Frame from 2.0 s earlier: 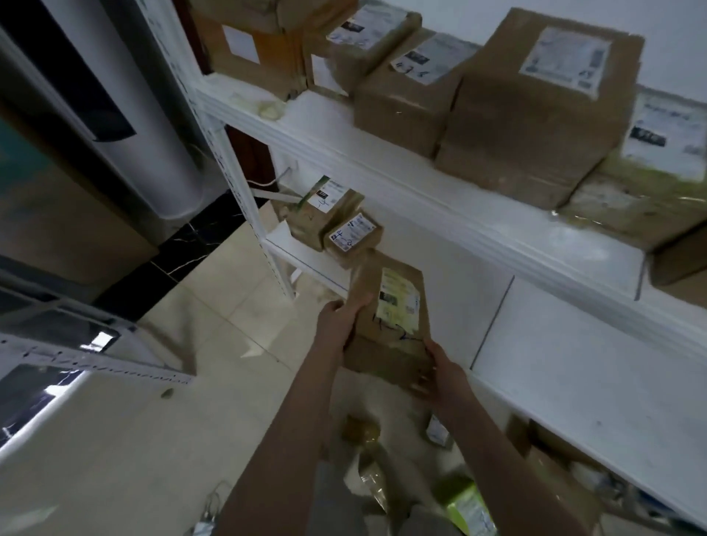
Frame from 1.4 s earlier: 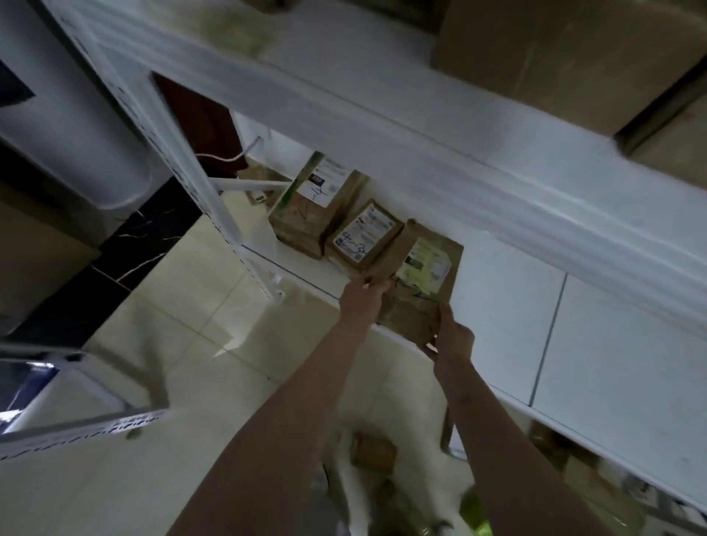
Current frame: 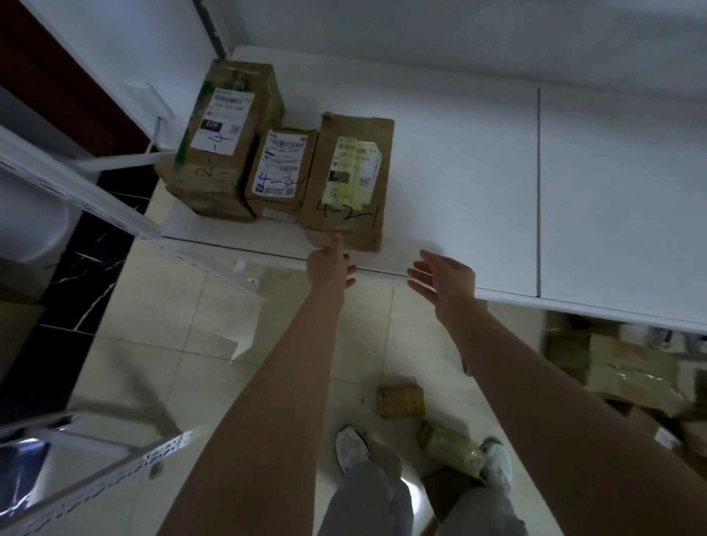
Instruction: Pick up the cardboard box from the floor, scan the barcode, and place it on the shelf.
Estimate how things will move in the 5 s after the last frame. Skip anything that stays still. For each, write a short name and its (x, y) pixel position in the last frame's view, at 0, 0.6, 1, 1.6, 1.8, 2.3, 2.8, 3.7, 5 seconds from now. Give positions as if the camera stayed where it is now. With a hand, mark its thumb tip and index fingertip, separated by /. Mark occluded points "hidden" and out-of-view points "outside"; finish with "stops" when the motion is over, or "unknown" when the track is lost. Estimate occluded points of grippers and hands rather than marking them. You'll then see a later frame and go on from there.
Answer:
small box with orange-yellow tape: (400, 401) (400, 401) (400, 401) (395, 403) (402, 394) (571, 391) hidden hidden hidden
left hand: (338, 235)/(348, 254) (458, 347)/(456, 352) unknown
right hand: (419, 256)/(419, 259) (531, 371)/(534, 376) (472, 414)/(479, 390) (414, 409)/(408, 384) (415, 414)/(421, 391) (556, 441)/(585, 409) unknown

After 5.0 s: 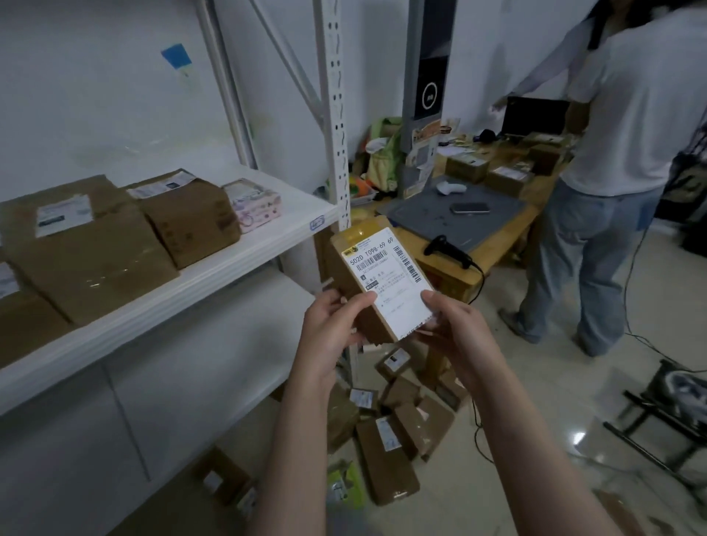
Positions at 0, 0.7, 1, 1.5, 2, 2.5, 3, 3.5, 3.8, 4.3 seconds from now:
small box with orange-yellow tape: (379, 281) (440, 223) (417, 209) (424, 207) (414, 221) (407, 234) (393, 233) (395, 236) (396, 238) (407, 233)
black handheld barcode scanner: (446, 250) (446, 250) (446, 250) (448, 241) (438, 261) (419, 241) (399, 257) (399, 259) (401, 261) (410, 250)
left hand: (370, 295)/(363, 286) (431, 236)/(417, 232) (409, 221)/(398, 222) (418, 218)/(403, 222) (411, 231)/(397, 241) (408, 245)/(394, 254) (400, 248)/(381, 252) (402, 249)/(379, 255) (403, 251)/(380, 258) (412, 246)/(394, 251)
right hand: (419, 296)/(410, 299) (462, 241)/(455, 249) (443, 224)/(440, 236) (464, 219)/(462, 223) (451, 252)/(453, 254) (437, 237)/(435, 224) (432, 248)/(425, 240) (434, 251)/(428, 243) (435, 252)/(429, 244) (436, 240)/(428, 231)

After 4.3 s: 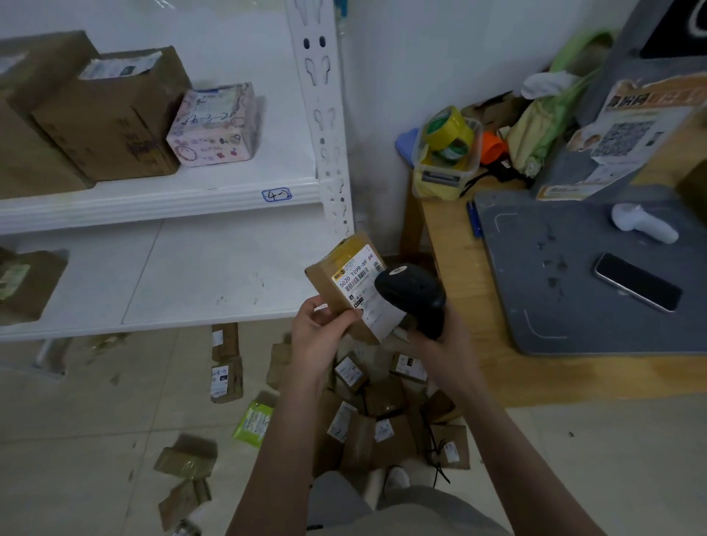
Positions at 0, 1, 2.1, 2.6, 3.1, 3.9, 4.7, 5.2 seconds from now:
small box with orange-yellow tape: (353, 288) (386, 287) (7, 419) outside outside (47, 290) (58, 290) (58, 290)
black handheld barcode scanner: (414, 296) (504, 309) hidden hidden hidden hidden hidden hidden
left hand: (357, 310)/(334, 297) (398, 305)/(375, 295) outside outside outside outside (19, 377)/(25, 377) (85, 437)/(84, 439)
right hand: (402, 328)/(408, 303) (489, 313)/(527, 307) (16, 437)/(19, 427) outside outside (34, 300)/(33, 303) (67, 317)/(64, 317) (133, 396)/(137, 399)

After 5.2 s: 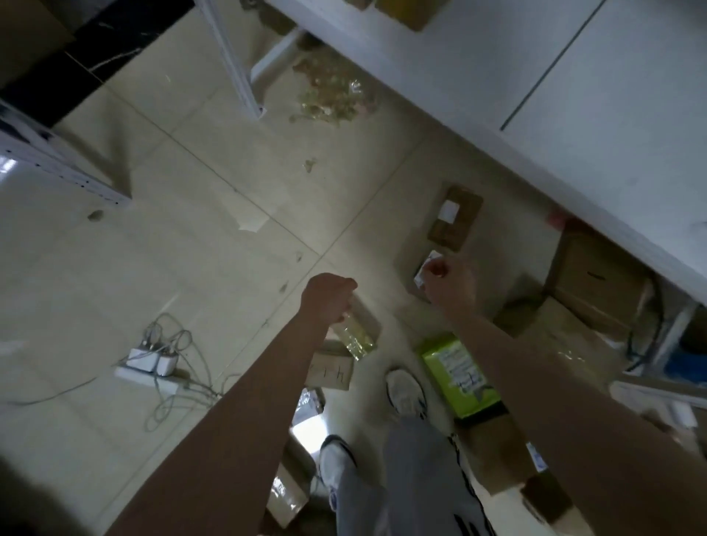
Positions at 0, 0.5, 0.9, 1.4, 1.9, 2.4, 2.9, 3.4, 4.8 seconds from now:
tape-wrapped box with 010 label: (352, 334) (345, 324) (354, 322) (411, 252) hidden hidden hidden hidden hidden
left hand: (352, 288)/(355, 293) (314, 337)/(309, 337) (310, 347)/(301, 347) (351, 328)/(308, 344) unknown
right hand: (424, 269)/(423, 275) (338, 350)/(367, 324) (347, 352)/(375, 331) (419, 330)/(434, 311) unknown

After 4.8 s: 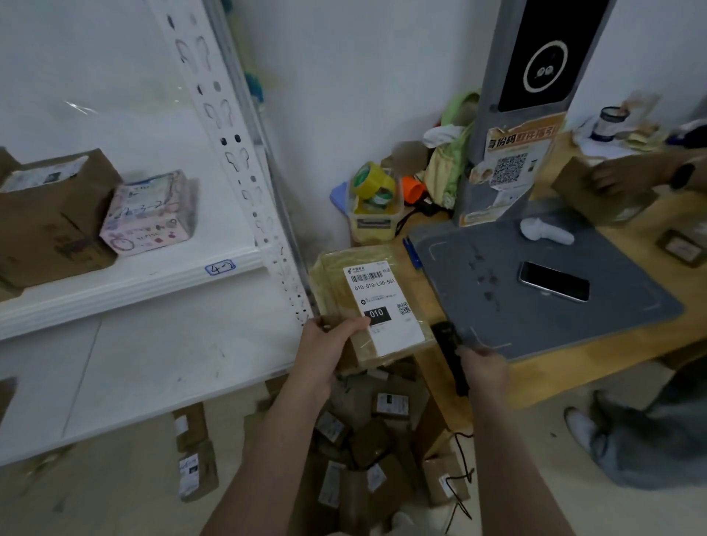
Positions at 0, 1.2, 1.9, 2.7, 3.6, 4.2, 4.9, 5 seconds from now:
tape-wrapped box with 010 label: (369, 306) (355, 301) (349, 306) (353, 305) (346, 314) (312, 326) outside outside
black handheld barcode scanner: (450, 349) (406, 297) (404, 308) (418, 306) (450, 337) (458, 349) hidden hidden
left hand: (370, 318)/(344, 316) (366, 325)/(323, 308) (368, 336)/(323, 314) (372, 336)/(325, 316) (357, 342)/(319, 327) (327, 351)/(287, 337) outside outside
right hand: (459, 346)/(463, 351) (394, 321)/(407, 335) (390, 330)/(407, 349) (401, 332)/(413, 348) (450, 362)/(456, 352) (379, 318)/(393, 295) outside outside

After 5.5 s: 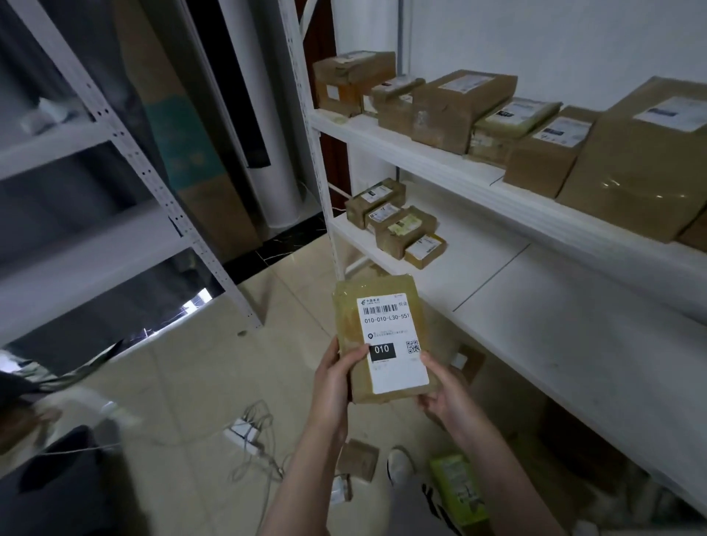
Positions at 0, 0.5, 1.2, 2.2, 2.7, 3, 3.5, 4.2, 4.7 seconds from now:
tape-wrapped box with 010 label: (384, 338) (418, 272) (446, 272) (449, 259) (447, 258) (445, 258) (445, 258) hidden hidden
left hand: (368, 349)/(368, 333) (402, 264)/(393, 272) (429, 262)/(425, 269) (434, 267)/(431, 261) (429, 269)/(433, 251) (415, 294)/(419, 271) (424, 342)/(426, 320) (516, 460)/(511, 433) (528, 454)/(513, 445)
right hand: (417, 355)/(405, 358) (437, 274)/(430, 288) (453, 274)/(451, 288) (451, 278)/(449, 274) (447, 281)/(447, 278) (443, 291)/(442, 292) (463, 358)/(461, 359) (545, 486)/(556, 499) (558, 474)/(575, 500)

